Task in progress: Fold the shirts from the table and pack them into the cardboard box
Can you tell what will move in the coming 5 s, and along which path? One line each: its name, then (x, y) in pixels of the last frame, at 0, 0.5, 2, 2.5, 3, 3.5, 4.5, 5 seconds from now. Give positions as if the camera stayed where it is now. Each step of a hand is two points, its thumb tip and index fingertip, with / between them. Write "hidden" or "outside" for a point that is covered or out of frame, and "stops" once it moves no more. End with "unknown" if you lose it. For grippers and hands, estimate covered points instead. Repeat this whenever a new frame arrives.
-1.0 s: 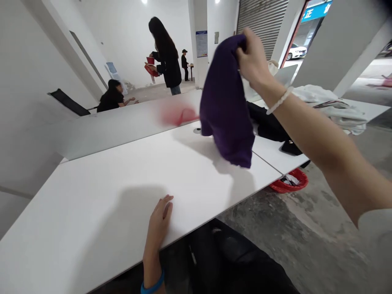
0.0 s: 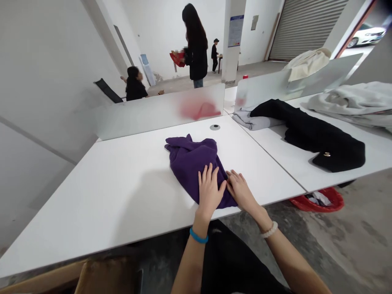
purple long-sleeved shirt: (196, 166) (198, 181) (182, 186) (189, 183) (182, 201) (184, 195) (184, 202) (184, 202)
left hand: (222, 182)/(217, 169) (166, 179)/(167, 174) (171, 189)/(171, 173) (156, 200)/(162, 204) outside/(144, 285) (161, 209)/(163, 199) (175, 244)/(177, 234) (173, 226)/(165, 210)
right hand: (227, 183)/(227, 185) (231, 207)/(230, 211) (233, 181)/(228, 182) (250, 183)/(239, 177) (216, 193)/(215, 179) (201, 191)/(197, 183) (204, 212)/(194, 207) (199, 189)/(200, 190)

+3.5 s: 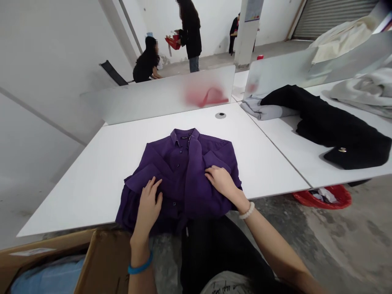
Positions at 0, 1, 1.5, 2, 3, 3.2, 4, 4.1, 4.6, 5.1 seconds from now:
purple long-sleeved shirt: (183, 181) (183, 187) (182, 188) (182, 187) (181, 187) (183, 189) (190, 172) (191, 170) (189, 164) (188, 164)
left hand: (161, 192)/(163, 183) (171, 224)/(174, 215) (170, 208)/(164, 193) unknown
right hand: (199, 179)/(196, 170) (201, 198)/(191, 193) (197, 176)/(198, 178) (170, 235)/(159, 223) (206, 168)/(200, 161) (180, 165)/(177, 157) (181, 136)/(179, 131) (180, 135)/(179, 130) unknown

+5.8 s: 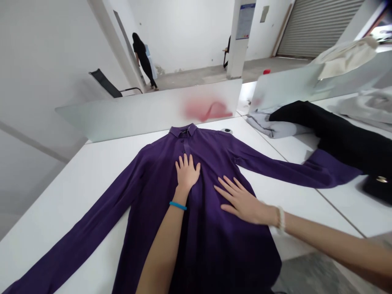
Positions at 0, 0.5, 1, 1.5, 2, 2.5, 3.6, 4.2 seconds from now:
purple long-sleeved shirt: (191, 194) (193, 196) (196, 204) (196, 201) (198, 216) (197, 212) (195, 207) (198, 218)
left hand: (198, 164)/(190, 155) (196, 168)/(190, 160) (207, 252)/(197, 226) outside outside/(198, 281) (162, 287)/(172, 263) outside (181, 284)/(187, 259)
right hand: (220, 199)/(213, 181) (237, 206)/(229, 187) (284, 179)/(279, 168) (324, 171)/(338, 165) (341, 148)/(341, 133) (225, 277)/(210, 271) (191, 276)/(180, 256) (252, 222)/(229, 217)

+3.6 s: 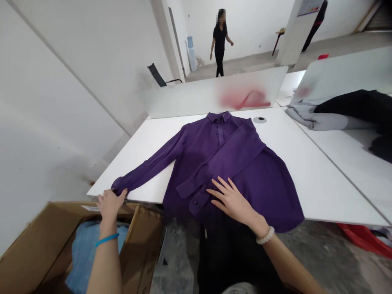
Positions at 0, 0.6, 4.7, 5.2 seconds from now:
left hand: (127, 188)/(116, 191) (210, 191)/(213, 186) (185, 160)/(186, 158) unknown
right hand: (213, 202)/(207, 191) (266, 181)/(248, 175) unknown

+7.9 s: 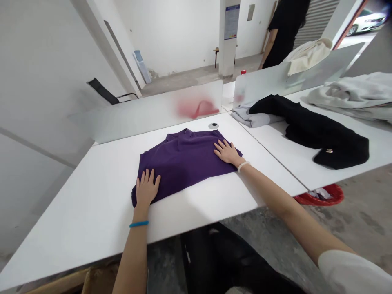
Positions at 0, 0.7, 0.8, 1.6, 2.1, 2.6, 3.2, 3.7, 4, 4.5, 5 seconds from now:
purple long-sleeved shirt: (187, 161) (193, 181) (192, 183) (194, 184) (194, 181) (189, 181) (194, 184) (192, 185) (194, 184) (194, 185) (202, 190)
left hand: (158, 178)/(152, 170) (156, 169)/(156, 165) (163, 164)/(163, 161) (169, 164)/(163, 167) (170, 160)/(166, 154) (186, 187)/(184, 177) (159, 208)/(158, 197) (262, 213)/(251, 191) (260, 211)/(251, 190) (250, 194)/(248, 193) (243, 197)/(242, 188)
right hand: (215, 151)/(215, 143) (209, 151)/(208, 148) (199, 151)/(200, 147) (188, 153)/(193, 153) (190, 148)/(191, 143) (187, 169)/(184, 158) (234, 175)/(230, 163) (245, 184)/(238, 172) (262, 196)/(254, 184) (264, 207)/(251, 204) (262, 188)/(256, 185)

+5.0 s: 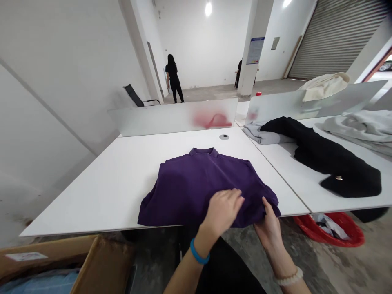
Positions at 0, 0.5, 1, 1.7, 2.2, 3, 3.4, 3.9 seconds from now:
purple long-sleeved shirt: (205, 186) (191, 182) (177, 185) (178, 183) (183, 203) (179, 212) outside hidden
left hand: (241, 199)/(242, 192) (203, 182)/(203, 175) (150, 206)/(139, 200) (158, 204)/(151, 197) (142, 246)/(140, 238) (153, 194)/(146, 192) outside unknown
right hand: (261, 196)/(256, 193) (221, 161)/(217, 159) (146, 229)/(148, 203) (192, 220)/(177, 209) (217, 243)/(199, 226) (174, 174)/(175, 171) outside/(15, 201) outside

